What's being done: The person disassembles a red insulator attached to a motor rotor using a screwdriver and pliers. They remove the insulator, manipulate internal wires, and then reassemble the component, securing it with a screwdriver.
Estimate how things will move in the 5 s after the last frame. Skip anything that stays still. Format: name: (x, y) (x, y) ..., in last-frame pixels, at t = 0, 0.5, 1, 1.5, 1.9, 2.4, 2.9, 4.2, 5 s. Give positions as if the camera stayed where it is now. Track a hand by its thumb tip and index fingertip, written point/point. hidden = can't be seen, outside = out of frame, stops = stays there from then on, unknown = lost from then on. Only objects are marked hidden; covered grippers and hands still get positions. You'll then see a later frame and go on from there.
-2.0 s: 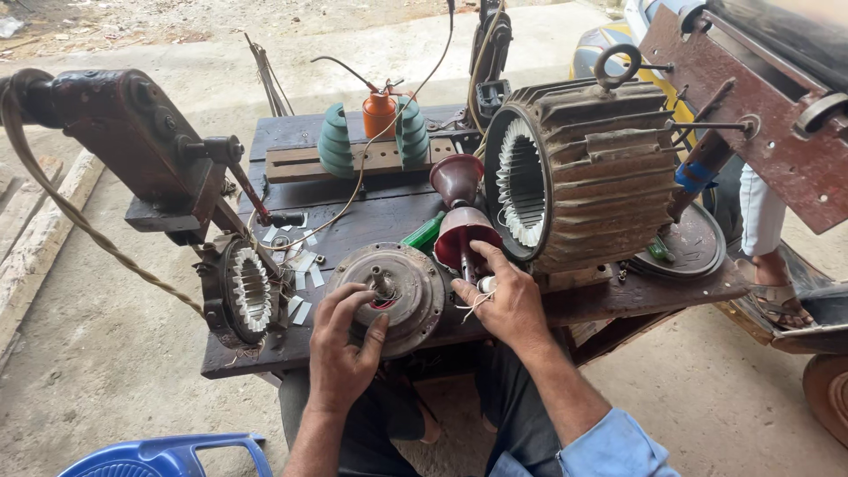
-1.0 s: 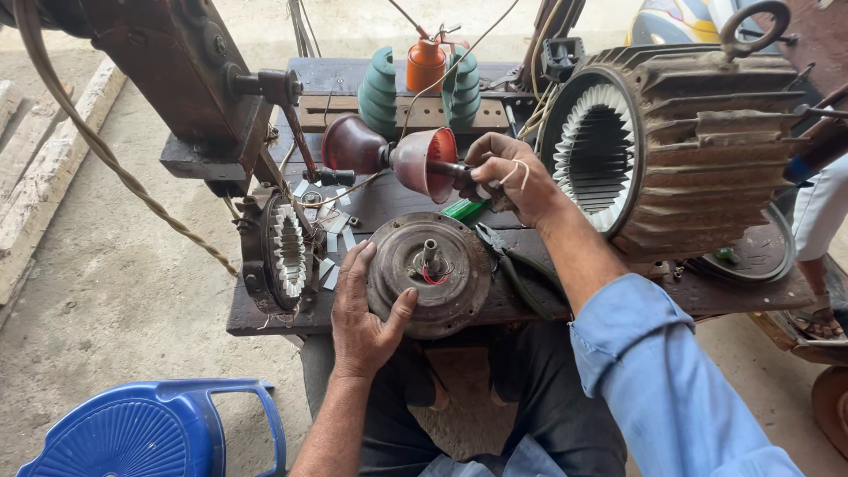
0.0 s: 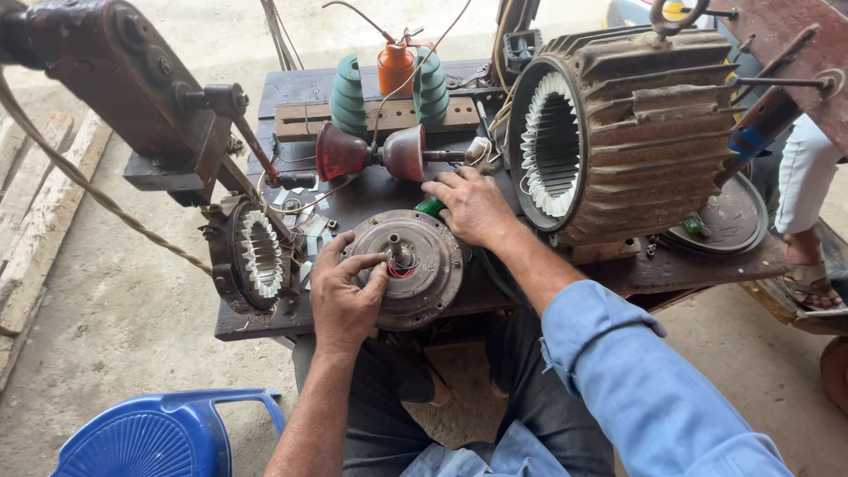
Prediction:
green-handled screwdriver: (429, 207) (436, 198) (534, 222) (537, 220) (510, 210) (498, 214) (478, 216) (467, 221) (474, 245)
left hand: (383, 268)/(382, 256) (281, 380)/(276, 371) (271, 429)/(260, 426) (353, 277)/(317, 248) (393, 236)/(349, 228) (396, 237)/(353, 228) (397, 241)/(353, 229) (398, 240)/(358, 225) (408, 239)/(368, 211)
right hand: (442, 216)/(427, 187) (440, 202)/(433, 182) (523, 236)/(522, 200) (538, 217)/(541, 192) (547, 177)/(507, 188) (531, 188)/(492, 203) (498, 182)/(480, 182) (477, 184)/(466, 189) (462, 246)/(482, 221)

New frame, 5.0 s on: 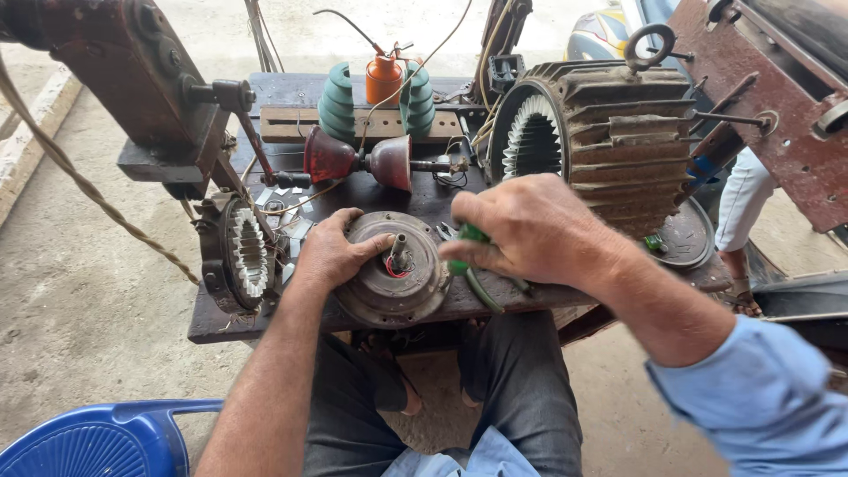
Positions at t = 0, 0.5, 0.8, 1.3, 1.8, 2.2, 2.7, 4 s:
green-handled screwdriver: (465, 249) (477, 248) (468, 256) (476, 248) (481, 239) (477, 256) (444, 274) (423, 279)
left hand: (396, 242)/(355, 213) (366, 248)/(321, 232) (358, 251)/(326, 238) (362, 254)/(329, 233) (365, 247)/(328, 231) (353, 240)/(321, 225) (426, 305)/(425, 274) (434, 302)/(423, 290)
right hand: (453, 249)/(472, 226) (470, 245)/(493, 221) (457, 277)/(457, 234) (462, 268)/(460, 226) (471, 268)/(474, 225) (461, 274)/(469, 230) (439, 308)/(449, 260) (418, 320)/(421, 262)

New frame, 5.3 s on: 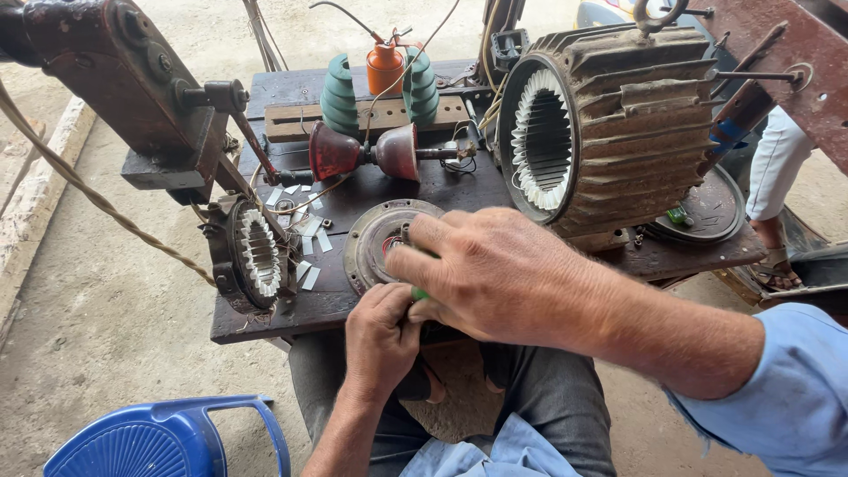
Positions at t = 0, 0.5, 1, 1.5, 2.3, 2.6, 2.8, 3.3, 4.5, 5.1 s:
round grey motor housing with shaft: (399, 253) (407, 257) (407, 257) (407, 257) (407, 257) (414, 257) (414, 256) (425, 256) (426, 253) (424, 239)
green-handled screwdriver: (420, 291) (443, 273) (523, 264) (529, 275) (538, 250) (532, 242) (527, 237) (526, 209) (504, 227) (495, 231)
left hand: (433, 298)/(426, 291) (407, 311)/(383, 302) (380, 297)/(371, 295) (366, 296)/(364, 295) (379, 293)/(339, 274) (376, 278)/(340, 262) (374, 274)/(341, 259) (364, 257)/(348, 241) (360, 256)/(352, 233) (356, 252)/(354, 226)
right hand: (414, 322)/(402, 267) (426, 295)/(438, 251) (514, 277)/(534, 244) (531, 285)/(545, 256) (517, 248)/(548, 230) (507, 239)/(536, 224) (501, 237)/(529, 220) (507, 222)/(507, 204) (514, 173)/(494, 199) (516, 187)/(512, 215)

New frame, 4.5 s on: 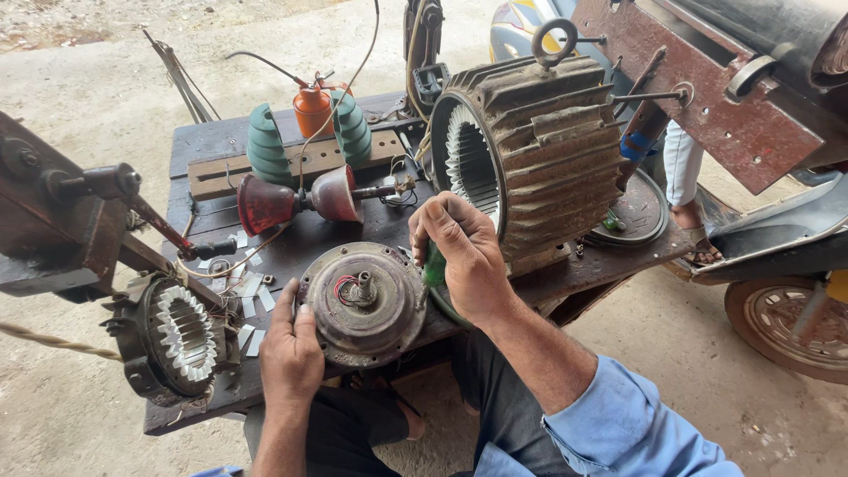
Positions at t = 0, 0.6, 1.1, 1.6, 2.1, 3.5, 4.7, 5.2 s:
green-handled screwdriver: (435, 265) (425, 272) (417, 278) (408, 273) (446, 256) (392, 258) (408, 277) (414, 299)
left hand: (303, 306)/(293, 281) (299, 302)/(295, 273) (293, 300)/(291, 280) (284, 299)/(278, 283) (297, 299)/(263, 276) (419, 310)/(423, 303) (423, 307)/(427, 299) (426, 309)/(430, 303)
right hand: (435, 210)/(421, 237) (436, 226)/(440, 252) (413, 232)/(392, 262) (401, 228)/(379, 248) (423, 259)/(403, 265) (396, 310)/(390, 275) (378, 300)/(422, 259) (412, 310)/(401, 284)

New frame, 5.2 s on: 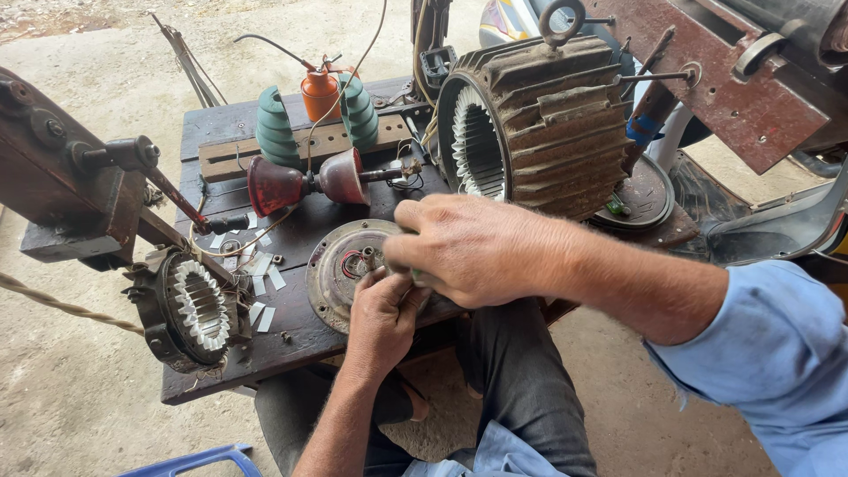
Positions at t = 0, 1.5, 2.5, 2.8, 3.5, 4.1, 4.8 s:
green-handled screwdriver: (417, 273) (420, 276) (416, 271) (413, 268) (428, 260) (513, 272) (541, 283)
left hand: (429, 289)/(433, 283) (436, 292)/(429, 292) (433, 297)/(422, 287) (435, 297)/(429, 291) (424, 319)/(424, 278) (421, 305)/(417, 294) (308, 324)/(296, 318)
right hand: (415, 283)/(405, 259) (421, 314)/(420, 255) (410, 293)/(404, 251) (407, 292)/(408, 240) (405, 282)/(415, 242) (507, 282)/(524, 260) (553, 298)/(575, 275)

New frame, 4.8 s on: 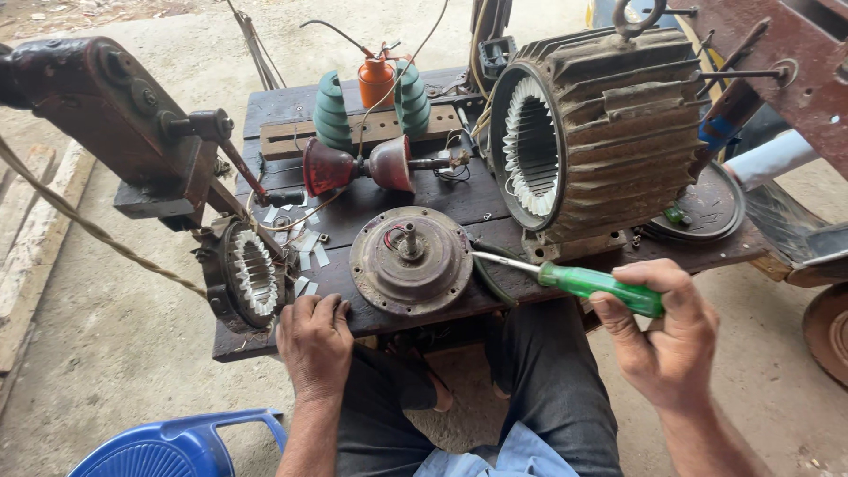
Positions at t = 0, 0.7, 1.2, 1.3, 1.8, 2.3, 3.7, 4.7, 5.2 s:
green-handled screwdriver: (586, 284) (530, 292) (528, 298) (529, 298) (522, 298) (505, 291) (475, 277) (479, 257) (481, 246)
left hand: (346, 304)/(335, 297) (415, 332)/(399, 306) (426, 341)/(353, 268) (428, 346)/(355, 268) (429, 337)/(360, 275) (448, 327)/(371, 248) (453, 325)/(391, 251) (433, 264)/(386, 219) (433, 261)/(376, 224)
right hand: (598, 300)/(623, 278) (537, 304)/(564, 279) (532, 308)/(560, 279) (530, 308)/(557, 280) (521, 306)/(544, 275) (496, 297)/(516, 266) (468, 283)/(473, 266) (474, 260)/(472, 274) (459, 248)/(453, 261)

